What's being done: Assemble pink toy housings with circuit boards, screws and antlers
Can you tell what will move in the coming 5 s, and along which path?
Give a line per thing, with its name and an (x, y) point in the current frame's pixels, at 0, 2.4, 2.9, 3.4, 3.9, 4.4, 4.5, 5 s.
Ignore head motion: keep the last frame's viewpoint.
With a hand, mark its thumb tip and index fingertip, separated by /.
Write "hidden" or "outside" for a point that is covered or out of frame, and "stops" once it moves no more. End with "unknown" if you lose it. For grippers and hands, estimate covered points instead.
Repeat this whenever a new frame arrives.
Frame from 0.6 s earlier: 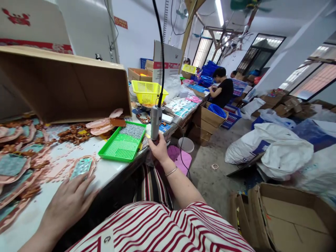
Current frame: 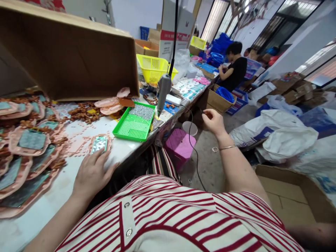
pink toy housing with fitted board: (100, 146) (95, 142) (95, 142) (96, 140) (99, 142) (85, 133) (84, 134) (79, 136)
right hand: (199, 116)/(200, 114) (180, 104)/(182, 108) (138, 128)/(133, 127) (104, 139)/(103, 144) (103, 139)/(105, 146) (98, 129)/(102, 131) (100, 122)/(104, 124) (94, 109)/(92, 112)

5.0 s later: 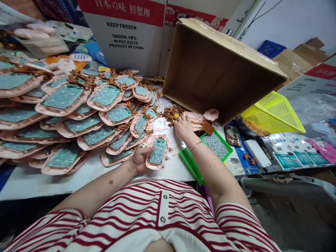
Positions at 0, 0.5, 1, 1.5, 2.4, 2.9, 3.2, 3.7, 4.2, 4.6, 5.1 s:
pink toy housing with fitted board: (157, 151) (155, 153) (155, 156) (155, 156) (156, 162) (156, 163) (156, 165) (154, 165) (154, 164) (153, 153) (158, 110)
brown toy antlers: hidden (182, 128) (172, 142) (165, 140) (166, 148) (166, 149) (168, 152) (165, 153) (164, 150) (157, 136) (152, 89)
left hand: (155, 148)/(166, 145) (149, 137)/(167, 142) (147, 135)/(169, 145) (149, 135)/(169, 146) (155, 139)/(172, 156) (157, 142)/(173, 159) (159, 145)/(173, 160) (160, 145)/(168, 161) (155, 141)/(170, 153) (151, 132)/(168, 141) (152, 132)/(166, 135)
right hand: (177, 125)/(174, 126) (185, 128)/(184, 122) (177, 140)/(179, 135) (173, 143)/(176, 138) (171, 140)/(171, 134) (169, 145)/(168, 141) (167, 148)/(167, 145) (167, 149)/(166, 147) (169, 150)/(170, 152) (174, 145)/(175, 146) (170, 113)/(169, 119)

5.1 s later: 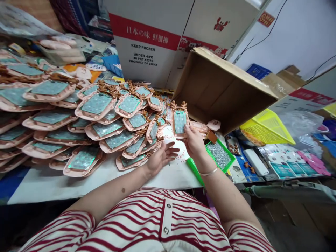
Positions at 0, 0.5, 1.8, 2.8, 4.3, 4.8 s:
pink toy housing with fitted board: (180, 122) (169, 110) (168, 117) stops
brown toy antlers: (179, 105) (171, 102) (171, 110) stops
pink toy housing shell: (214, 125) (214, 125) (226, 122) (168, 160) (158, 146) (158, 148)
green and brown circuit board: hidden hidden hidden (172, 173) (163, 166) (163, 169)
left hand: (164, 140)/(175, 143) (168, 147)/(176, 151) (174, 153)/(175, 154) unknown
right hand: (183, 123)/(180, 129) (167, 111)/(168, 114) (229, 118)/(224, 117) (172, 150)/(174, 150) (168, 169)/(172, 163) (170, 171)/(171, 160)

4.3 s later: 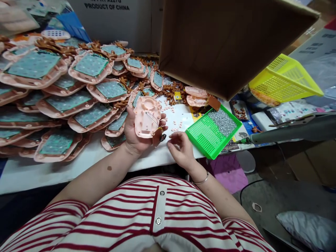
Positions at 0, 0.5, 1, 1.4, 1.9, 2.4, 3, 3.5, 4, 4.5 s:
pink toy housing shell: (148, 117) (147, 119) (159, 130) (154, 123) (162, 129) (159, 127) (163, 133) (162, 137) (149, 133) (147, 158)
green and brown circuit board: (156, 138) (157, 141) (162, 152) (160, 146) (165, 149) (163, 149) (163, 155) (165, 148) (154, 154) (170, 156)
left hand: (130, 103)/(158, 110) (132, 104)/(157, 110) (148, 115)/(169, 121) (138, 109)/(163, 116) (157, 121)/(172, 122) (149, 117)/(171, 122) (158, 125)/(176, 121) (165, 133)/(177, 123) (154, 111)/(158, 114) (161, 135)/(158, 136)
right hand: (165, 142)/(170, 135) (167, 144)/(167, 132) (179, 121)/(180, 117) (168, 142)/(169, 129) (170, 129)/(173, 121) (174, 124)/(170, 117) (175, 127)/(172, 120) (171, 128)/(175, 123) (159, 158)/(157, 119) (164, 159)/(158, 152)

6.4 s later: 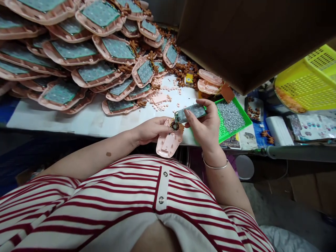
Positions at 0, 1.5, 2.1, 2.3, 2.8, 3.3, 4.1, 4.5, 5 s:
pink toy housing shell: (170, 139) (166, 136) (165, 131) stops
green and brown circuit board: (190, 113) (183, 120) (169, 129) (168, 129) (166, 130) (165, 133) (166, 132) (167, 133) (164, 135)
left hand: (177, 133)/(180, 130) (174, 127)/(176, 123) (170, 123)/(175, 118) (171, 121)/(176, 118) (169, 123)/(173, 118) (169, 123)/(172, 117) (168, 123)/(171, 117) (165, 123)/(172, 118) (169, 125)/(174, 120)
right hand: (184, 111)/(195, 101) (185, 122)/(184, 123) (171, 138)/(167, 135) (167, 141)/(166, 137) (168, 140)/(164, 137) (168, 143)/(164, 141) (167, 142)/(164, 139) (164, 144)/(163, 139) (158, 147)/(164, 127)

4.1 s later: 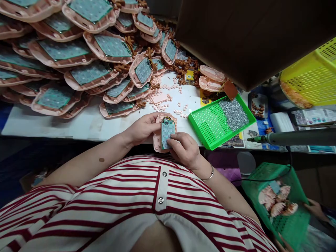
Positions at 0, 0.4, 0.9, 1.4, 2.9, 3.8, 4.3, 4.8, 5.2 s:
pink toy housing shell: (164, 132) (165, 133) (164, 133) (163, 137) hidden (157, 131) (160, 128) stops
green and brown circuit board: (167, 134) (168, 135) (166, 137) (165, 140) (164, 139) (164, 132) (165, 131) (172, 128) (168, 129)
left hand: (169, 125)/(172, 118) (166, 126)/(173, 119) (171, 128)/(175, 121) (171, 133)/(175, 129) unknown
right hand: (169, 144)/(165, 141) (166, 146)/(164, 142) (160, 150)/(166, 129) (168, 123)/(169, 124) (173, 125)/(171, 128) (159, 144)/(167, 114) (163, 144)/(165, 127) (172, 141)/(169, 123) (173, 137)/(163, 130)

